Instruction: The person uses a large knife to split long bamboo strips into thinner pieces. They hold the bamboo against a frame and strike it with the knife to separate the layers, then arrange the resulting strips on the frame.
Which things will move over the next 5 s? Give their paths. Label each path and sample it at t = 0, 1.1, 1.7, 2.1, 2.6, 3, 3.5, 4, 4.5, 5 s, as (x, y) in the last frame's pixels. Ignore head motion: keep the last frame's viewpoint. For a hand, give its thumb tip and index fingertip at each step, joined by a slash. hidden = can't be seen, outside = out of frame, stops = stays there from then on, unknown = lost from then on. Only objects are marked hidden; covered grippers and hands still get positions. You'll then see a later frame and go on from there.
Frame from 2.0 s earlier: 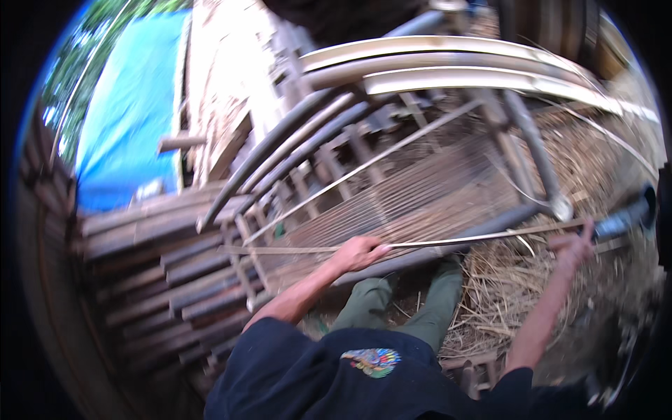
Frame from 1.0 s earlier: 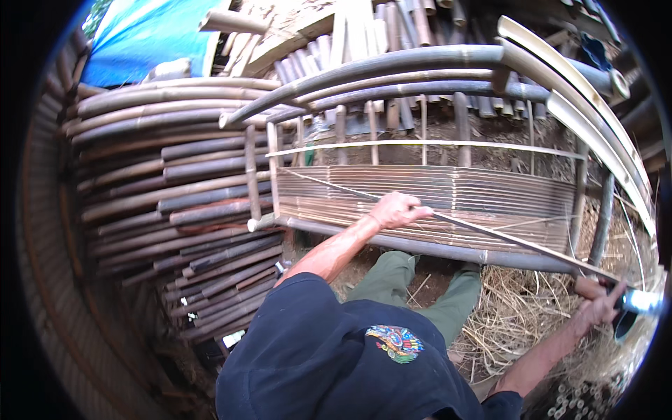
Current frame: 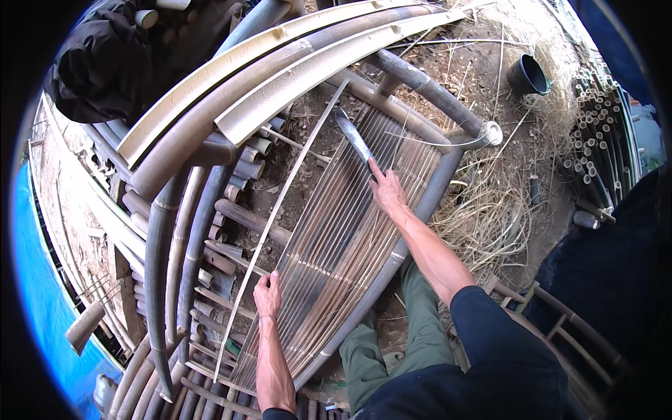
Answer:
large knife with wooden handle: (360, 147) (328, 232) (425, 351) outside outside (526, 414) outside outside outside (490, 317)
long thin bamboo strip: (275, 210) (272, 240) (405, 262) (423, 283) outside outside outside outside outside (495, 398)
left hand: (275, 272)/(274, 278) (250, 285)/(246, 280) (365, 402)/(367, 399) outside unknown
right hand: (374, 183)/(373, 159) (355, 255)/(339, 239) (421, 367)/(407, 359) outside outside/(531, 417) outside outside outside outside (480, 334)/(480, 335)

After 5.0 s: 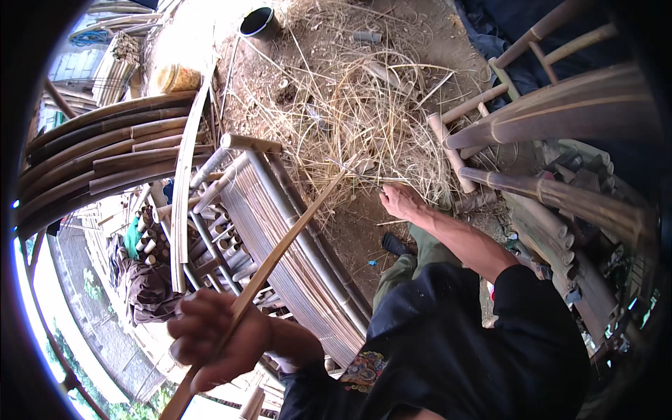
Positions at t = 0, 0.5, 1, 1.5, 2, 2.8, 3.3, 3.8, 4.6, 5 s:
large knife with wooden handle: (365, 180) (344, 176) (318, 190) (347, 165) (365, 162) (246, 221) (248, 341) (255, 341) (192, 85) (181, 59)
long thin bamboo strip: (267, 269) (305, 195) (308, 195) (281, 199) (250, 336) (291, 312) (253, 340) (263, 344) (289, 268) (250, 260)
left hand: (196, 396)/(213, 344) (243, 255)/(263, 236) (243, 246)/(253, 238) (160, 320)/(187, 290) outside/(211, 412) (314, 349)/(320, 337) (278, 363)/(282, 351) (298, 378)/(298, 368) (328, 368)/(331, 362) (305, 350)/(309, 337)
right hand: (383, 196)/(385, 196) (372, 183)/(373, 183) (343, 190)/(348, 190) (363, 174)/(371, 176) (355, 156)/(355, 167) (243, 245)/(261, 230) (269, 353)/(277, 329) (261, 349)/(268, 319) (215, 98)/(253, 75) (211, 78)/(255, 69)

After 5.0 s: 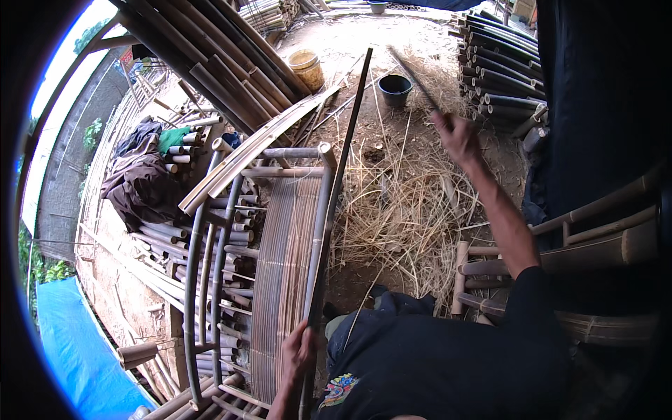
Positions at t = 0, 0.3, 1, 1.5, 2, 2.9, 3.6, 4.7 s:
large knife with wooden handle: (422, 90) (337, 203) (350, 167) (463, 65) (333, 223) (363, 159) (480, 64) (436, 103)
long thin bamboo strip: (326, 231) (336, 199) (342, 217) (368, 238) (336, 196) (351, 218) (352, 255) (378, 229)
left hand: (308, 329)/(314, 323) (325, 245)/(337, 246) (325, 284)/(330, 271) (299, 354)/(307, 349) (317, 233)/(330, 234) (323, 289)/(334, 275) (277, 367)/(295, 362) (327, 327)/(334, 317)
right hand: (434, 119)/(441, 134) (356, 223)/(370, 214) (376, 191)/(385, 185) (476, 88)/(481, 106) (351, 231)/(369, 212) (384, 171)/(397, 166) (499, 80)/(503, 104) (445, 126)/(454, 131)

